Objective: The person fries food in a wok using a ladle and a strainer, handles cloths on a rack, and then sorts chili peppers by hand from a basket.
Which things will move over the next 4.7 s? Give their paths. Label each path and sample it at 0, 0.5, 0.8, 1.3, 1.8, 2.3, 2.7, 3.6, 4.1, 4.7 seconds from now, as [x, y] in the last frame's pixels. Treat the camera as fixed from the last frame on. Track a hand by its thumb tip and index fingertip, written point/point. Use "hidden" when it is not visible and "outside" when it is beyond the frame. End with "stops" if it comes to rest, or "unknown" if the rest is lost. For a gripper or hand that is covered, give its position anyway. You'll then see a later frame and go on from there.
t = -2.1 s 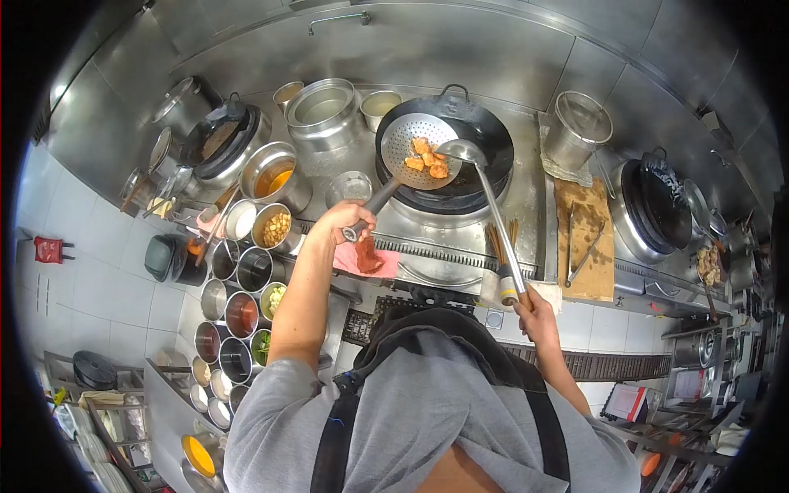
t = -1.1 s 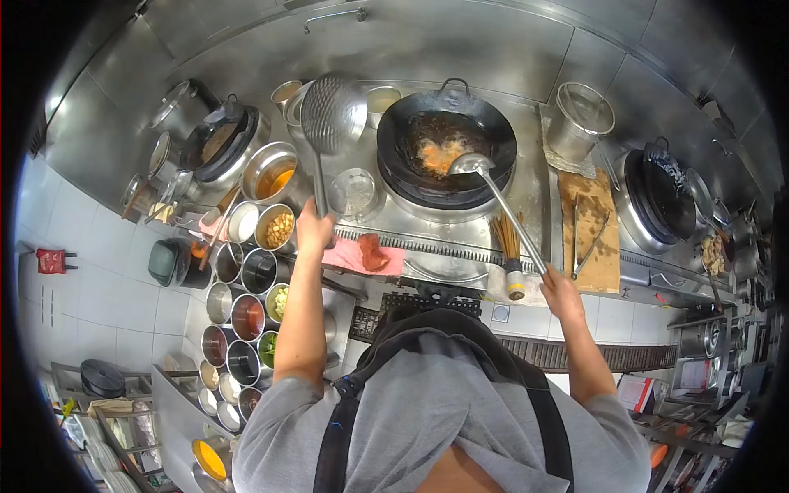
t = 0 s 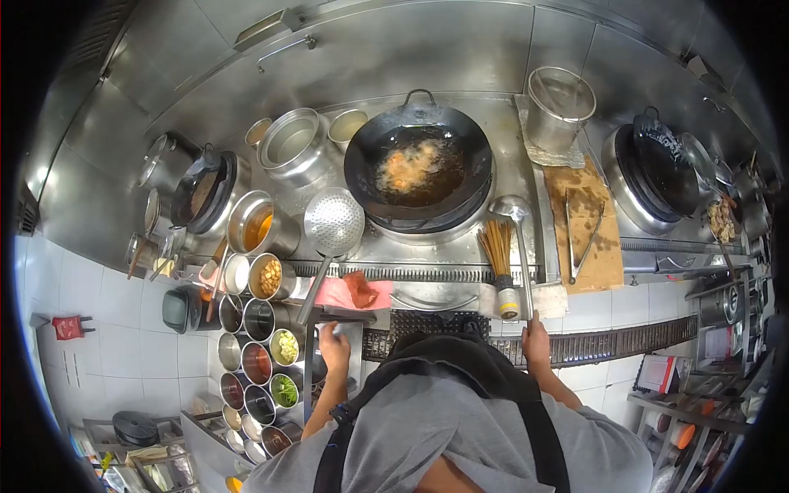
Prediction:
fine mesh strainer with wire handle: [565, 99] [565, 99] [565, 99] [462, 114] [402, 158] [415, 144] [526, 120] [429, 146] [430, 166] [435, 175]
orange-brown food pieces: [409, 168] [409, 168] [409, 168] [409, 168] [374, 184] [410, 184] [410, 184] [410, 184] [410, 184] hidden
left hand: [336, 333]/[330, 320] [371, 403]/[372, 400] [397, 414]/[398, 411] [386, 388]/[389, 392] [391, 394]/[394, 396] [390, 383]/[394, 387] [391, 385]/[396, 388] [391, 386]/[395, 389] [401, 396]/[403, 398] [388, 357]/[387, 360]
right hand: [527, 326]/[536, 310] [604, 153]/[611, 140] [555, 157]/[554, 155] [514, 189]/[513, 173] [469, 223]/[459, 212] [508, 220]/[499, 202] [549, 161]/[542, 145] [526, 203]/[515, 190] [493, 235]/[488, 213] [528, 303]/[528, 306]

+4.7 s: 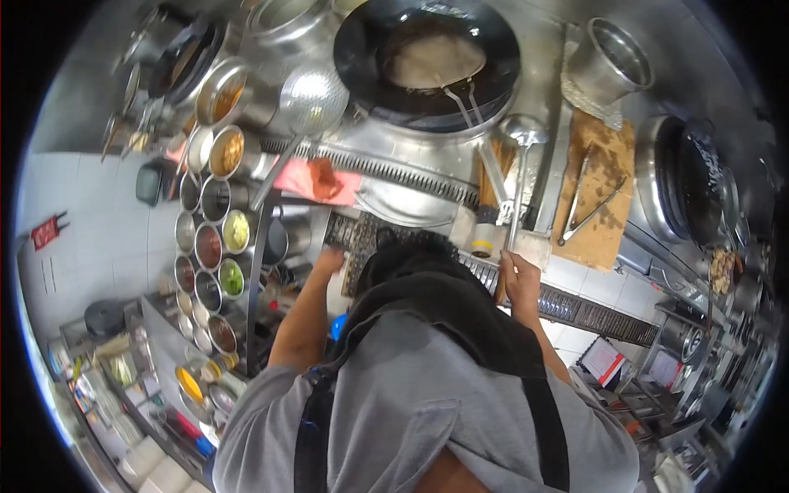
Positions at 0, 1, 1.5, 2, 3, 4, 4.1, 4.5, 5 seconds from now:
long steel ladle with wooden grip: [519, 185] [522, 182] [521, 181] [576, 85] outside [575, 66] [568, 96] [549, 156] [544, 151]
left hand: [343, 256]/[342, 258] [393, 238]/[391, 234] [359, 245]/[352, 244] [344, 257]/[342, 259] [300, 272]/[302, 272] [338, 272]/[337, 274] [342, 258]/[342, 258] [336, 238]/[338, 234] [320, 237]/[322, 240]
right hand: [506, 255]/[505, 256] [412, 257]/[405, 250] [501, 274]/[519, 252] [553, 178]/[561, 175] outside [583, 131]/[587, 120] [572, 165]/[578, 147] [527, 231]/[543, 209] [524, 229]/[533, 232]

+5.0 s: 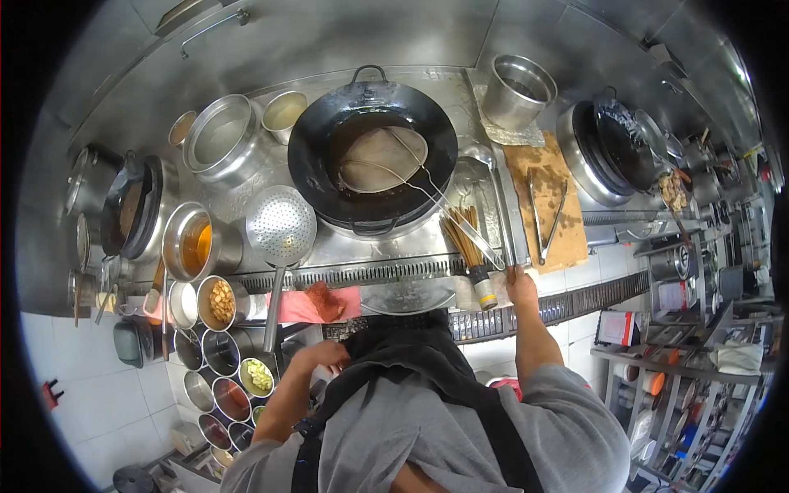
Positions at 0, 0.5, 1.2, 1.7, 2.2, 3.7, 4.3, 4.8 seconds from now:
long steel ladle with wooden grip: [498, 197] [503, 168] [271, 127] [212, 151] [239, 76] [465, 151] [476, 172] [499, 216]
left hand: [346, 355]/[348, 356] [494, 255]/[493, 245] [280, 151]/[281, 158] [212, 161]/[213, 165] [237, 67]/[232, 71] [499, 183]/[489, 177] [507, 210]/[496, 195] [536, 295]/[538, 278]
right hand: [510, 268]/[517, 266] [519, 241]/[521, 229] [452, 180]/[448, 165] [540, 322]/[545, 322] [523, 347]/[525, 347] [543, 296]/[542, 292] [506, 276]/[508, 268] [510, 301]/[513, 288]

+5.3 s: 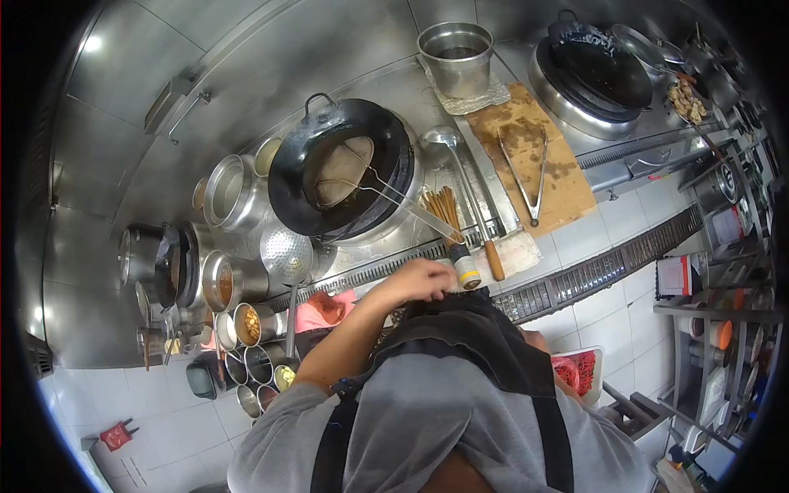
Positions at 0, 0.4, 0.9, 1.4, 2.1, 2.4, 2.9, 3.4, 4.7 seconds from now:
left hand: [454, 285]/[458, 277] [419, 204]/[421, 197] [421, 294]/[424, 288] [515, 302]/[525, 282] [568, 306]/[571, 297] [604, 283]/[607, 275] [664, 243]/[662, 237] [709, 245]/[707, 245] unknown
right hand: [518, 326]/[519, 332] [509, 323]/[508, 327] [527, 368]/[529, 369] [553, 344]/[553, 344] [604, 286]/[603, 284] [604, 363]/[602, 366] [660, 285]/[658, 288] [714, 290]/[723, 296] unknown

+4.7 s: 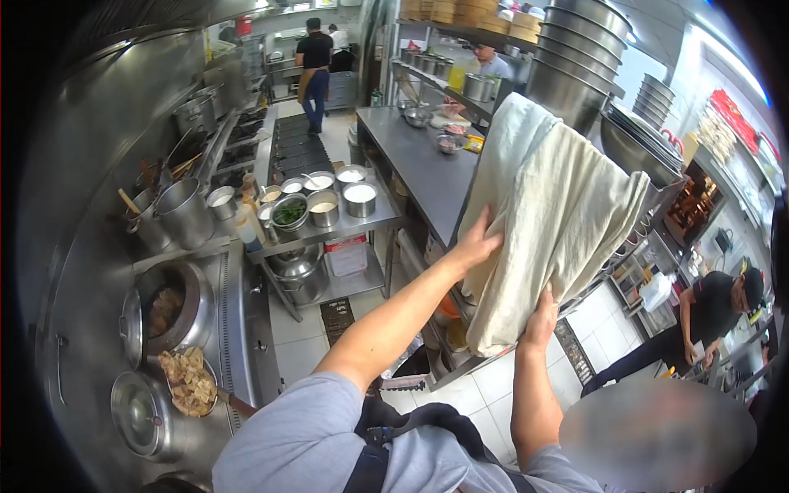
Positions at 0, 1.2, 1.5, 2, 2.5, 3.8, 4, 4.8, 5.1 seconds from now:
cream cloth: [555, 234] [565, 216] [541, 227] [545, 246] [543, 245] [545, 220] stops
pale blue-white cloth: [503, 166] [518, 164] [507, 160] [496, 167] [496, 164] [510, 146] [509, 149] [489, 138] [489, 138]
left hand: [506, 232]/[491, 207] [513, 235]/[527, 241] [504, 232]/[515, 231] [488, 220]/[498, 220] [483, 216]/[494, 226] [491, 255]/[502, 239] [492, 256]/[502, 242] [395, 314]/[394, 313] [367, 371]/[362, 372]
right hand: [547, 285]/[542, 275] [502, 297]/[506, 287] [484, 287]/[483, 278] [517, 307]/[525, 301] [509, 310]/[514, 301] outside [436, 482]/[436, 486] [437, 472]/[438, 473] [452, 477]/[452, 477]

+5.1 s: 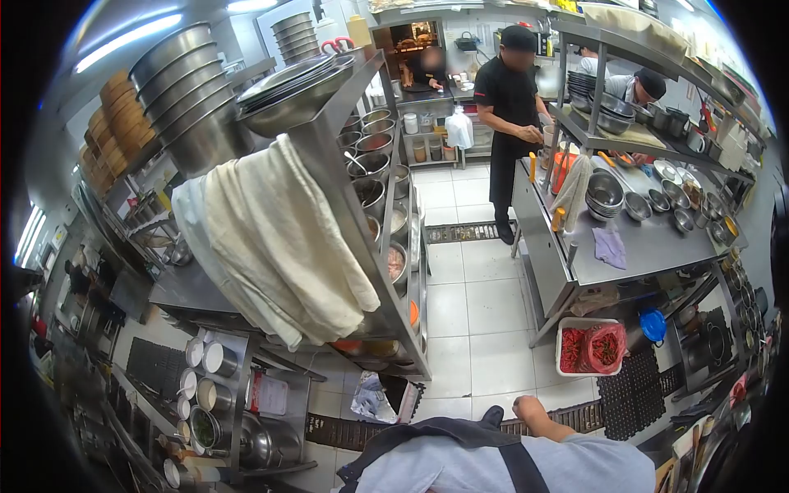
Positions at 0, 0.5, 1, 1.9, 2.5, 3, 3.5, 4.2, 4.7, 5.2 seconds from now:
left hand: [377, 439]/[376, 443] [421, 394]/[422, 394] [472, 356]/[472, 354] [498, 328]/[498, 327] [573, 371]/[572, 371] [605, 360]/[602, 362] [678, 302]/[675, 301] [658, 331]/[653, 333] [663, 379]/[661, 382] [671, 381]/[671, 383]
right hand: [516, 405]/[516, 404] [552, 365]/[552, 362] [577, 479]/[575, 482] [575, 420]/[576, 422] [648, 431]/[647, 433] [675, 415]/[672, 415] [722, 351]/[719, 352] [720, 285]/[718, 287] [702, 290]/[699, 290] [699, 288]/[696, 287]

